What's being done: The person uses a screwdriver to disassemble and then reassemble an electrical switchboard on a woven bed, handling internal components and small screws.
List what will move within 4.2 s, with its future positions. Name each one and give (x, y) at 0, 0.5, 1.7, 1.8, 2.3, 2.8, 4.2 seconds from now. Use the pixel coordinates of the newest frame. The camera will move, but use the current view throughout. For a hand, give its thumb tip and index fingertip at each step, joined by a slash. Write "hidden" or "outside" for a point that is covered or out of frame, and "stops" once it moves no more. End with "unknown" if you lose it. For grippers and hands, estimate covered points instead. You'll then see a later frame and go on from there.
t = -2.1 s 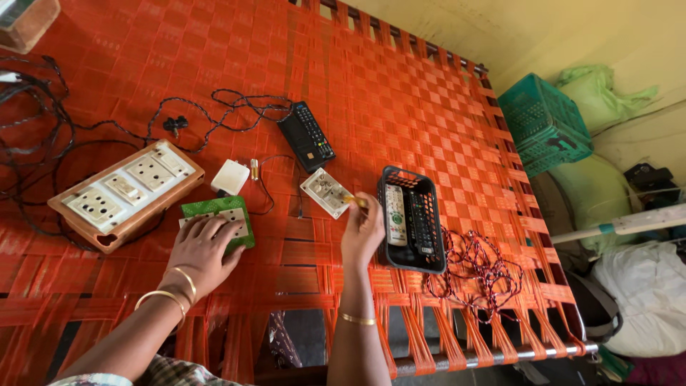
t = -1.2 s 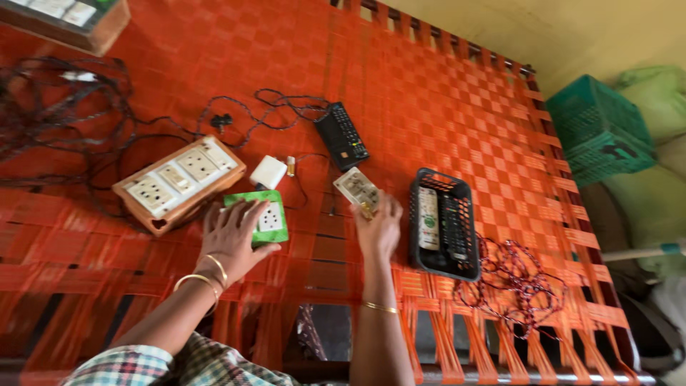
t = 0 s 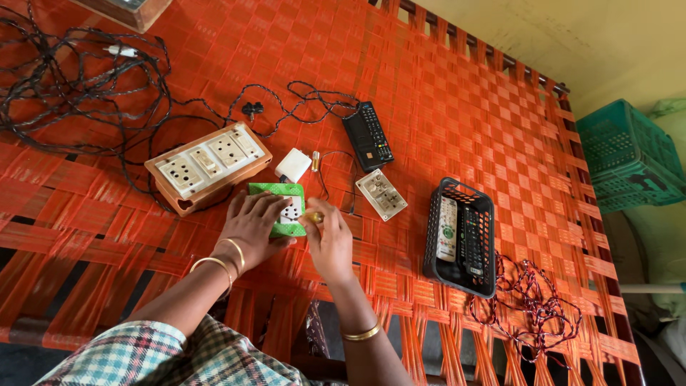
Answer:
white switch and socket plate: (382, 194) (382, 194) (382, 194) (382, 194) (375, 188) (367, 188) (291, 209)
yellow-handled screwdriver: (314, 217) (303, 213) (289, 224) (287, 226) (401, 201) (397, 208) (335, 208)
left hand: (293, 240)/(286, 198) (290, 235)/(283, 201) (280, 227)/(299, 195) (283, 229)/(300, 196) (287, 231)/(292, 191) (283, 230)/(292, 201) (269, 204)/(285, 192)
right hand: (304, 218)/(312, 205) (301, 213)/(306, 203) (279, 230)/(291, 218) (272, 233)/(290, 218) (383, 196)/(401, 193) (389, 196)/(377, 201) (330, 208)/(319, 217)

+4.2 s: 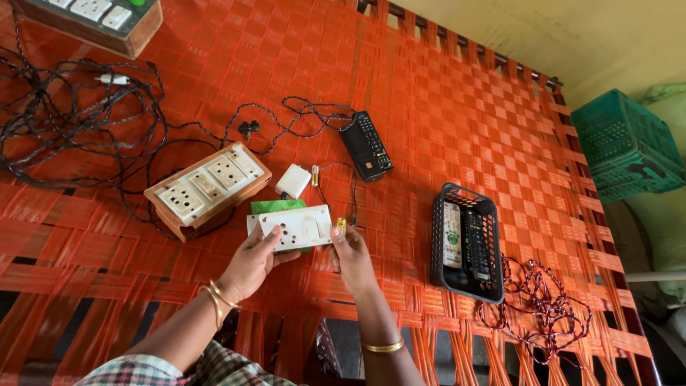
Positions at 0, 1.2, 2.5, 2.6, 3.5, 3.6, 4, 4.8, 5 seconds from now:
white switch and socket plate: (296, 228) (272, 248) (248, 243) (249, 243) (231, 245) (231, 245) (232, 244) (249, 252) (248, 256)
yellow-handled screwdriver: (341, 226) (263, 297) (320, 238) (316, 250) (278, 282) (279, 283) (281, 277) (292, 294) (296, 294)
left hand: (276, 227)/(290, 213) (251, 214)/(295, 218) (255, 229)/(276, 208) (257, 232)/(275, 208) (244, 244)/(262, 217) (245, 244)/(264, 217) (246, 243)/(264, 216) (261, 260)/(279, 235) (267, 256)/(283, 237)
right hand: (336, 227)/(325, 235) (261, 298)/(269, 281) (325, 250)/(313, 244) (315, 249)/(304, 252) (283, 266)/(259, 268) (284, 266)/(259, 269) (286, 263)/(262, 264) (297, 280)/(285, 269) (300, 282)/(290, 271)

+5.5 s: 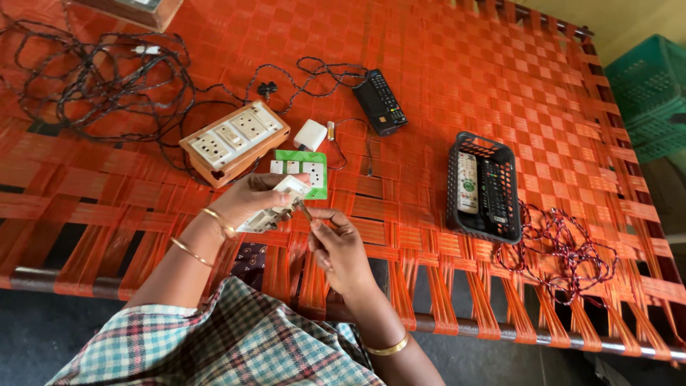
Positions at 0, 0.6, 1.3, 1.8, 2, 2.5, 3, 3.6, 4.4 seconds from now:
white switch and socket plate: (274, 205) (278, 201) (269, 210) (250, 190) (253, 190) (273, 202) (262, 204) (266, 211) (276, 219)
yellow-handled screwdriver: (314, 223) (310, 202) (298, 205) (312, 241) (314, 249) (319, 246) (308, 281) (303, 278) (303, 274)
left hand: (290, 198)/(305, 182) (291, 191)/(301, 181) (281, 193)/(293, 185) (230, 162)/(271, 143) (233, 160)/(274, 152) (248, 165)/(256, 176) (247, 171)/(285, 152) (258, 192)/(300, 164) (278, 222)/(314, 184)
right hand: (317, 222)/(309, 213) (319, 216)/(312, 200) (316, 221)/(303, 204) (322, 251)/(312, 238) (314, 257)/(304, 248) (325, 247)/(310, 238) (312, 261)/(288, 268) (309, 260)/(281, 265) (309, 261)/(283, 253)

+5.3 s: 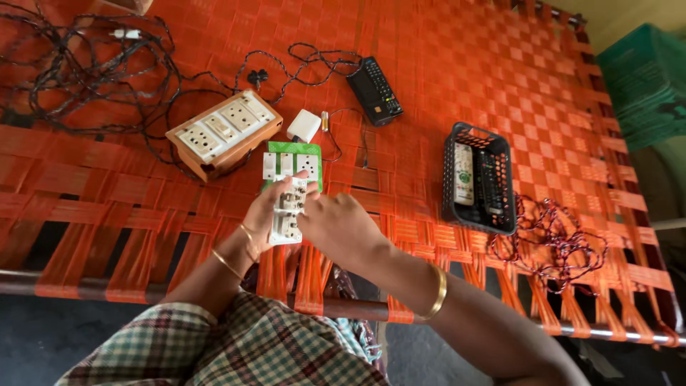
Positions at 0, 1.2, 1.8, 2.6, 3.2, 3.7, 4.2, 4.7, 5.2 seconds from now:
white switch and socket plate: (288, 210) (300, 220) stops
yellow-handled screwdriver: hidden (306, 193) (318, 205) (308, 205) (307, 201) (322, 211) (311, 202) stops
left hand: (290, 178)/(307, 173) (308, 204)/(304, 193) (307, 215)/(308, 200) (305, 213)/(309, 204) (312, 214)/(313, 207) (314, 215)/(313, 200) (306, 209)/(314, 199) (313, 217)/(309, 204) (307, 212)/(313, 200)
right hand: (325, 230)/(315, 219) (303, 186)/(307, 175) (296, 198)/(297, 186) (314, 198)/(306, 182) (310, 199)/(308, 187) (312, 201)/(310, 191) (319, 197)/(318, 186) (311, 201)/(310, 189) (314, 198)/(316, 177)

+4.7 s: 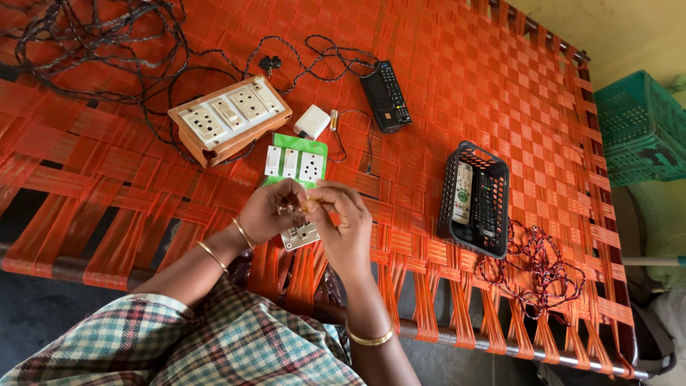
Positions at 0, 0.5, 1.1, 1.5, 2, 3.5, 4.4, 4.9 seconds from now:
white switch and socket plate: (299, 224) (300, 222) (298, 223) (302, 224) (299, 224) (297, 189) (308, 217) (310, 213)
yellow-handled screwdriver: (311, 206) (311, 203) (307, 211) (310, 204) (311, 200) hidden (358, 202) (360, 201)
left hand: (309, 218)/(306, 204) (303, 213)/(311, 200) (308, 216)/(308, 203) (304, 212)/(310, 201) (308, 218)/(308, 200) (250, 156)/(298, 165) (290, 198)/(271, 197) (232, 155)/(243, 123)
right hand: (311, 204)/(312, 191) (315, 201)/(320, 180) (310, 203)/(312, 194) (316, 202)/(316, 191) (308, 205)/(308, 183) (292, 219)/(316, 186) (354, 202)/(354, 186) (357, 200)/(355, 183)

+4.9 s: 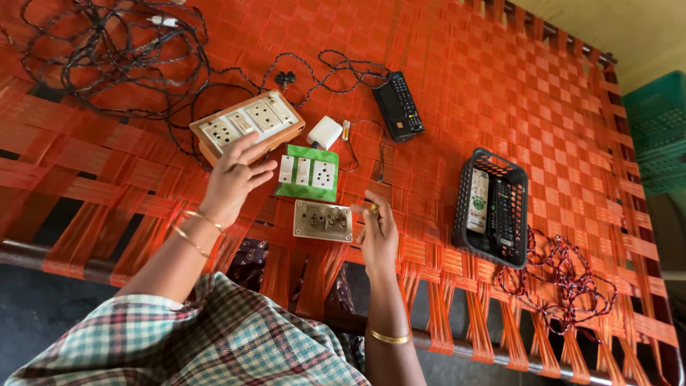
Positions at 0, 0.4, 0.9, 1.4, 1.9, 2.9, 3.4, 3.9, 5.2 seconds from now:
white switch and socket plate: (323, 221) (323, 221) (323, 221) (323, 220) (323, 234) (312, 235) (273, 179) (266, 174) (279, 190)
yellow-handled screwdriver: (373, 210) (376, 215) (376, 218) (372, 218) (349, 215) (344, 263) (329, 248) (311, 236) (322, 235)
left hand: (248, 167)/(259, 137) (311, 171)/(347, 147) (317, 175)/(342, 136) (307, 231)/(304, 189) (314, 266)/(314, 204) (309, 234)/(297, 215) (279, 191)/(274, 173) (276, 185)/(276, 171) (295, 203)/(298, 181)
right hand: (370, 210)/(368, 193) (370, 212)/(371, 195) (370, 215)/(372, 196) (369, 209)/(376, 197) (349, 214)/(356, 196) (344, 270)/(345, 252) (330, 260)/(318, 246) (321, 233)/(302, 216) (332, 232)/(315, 214)

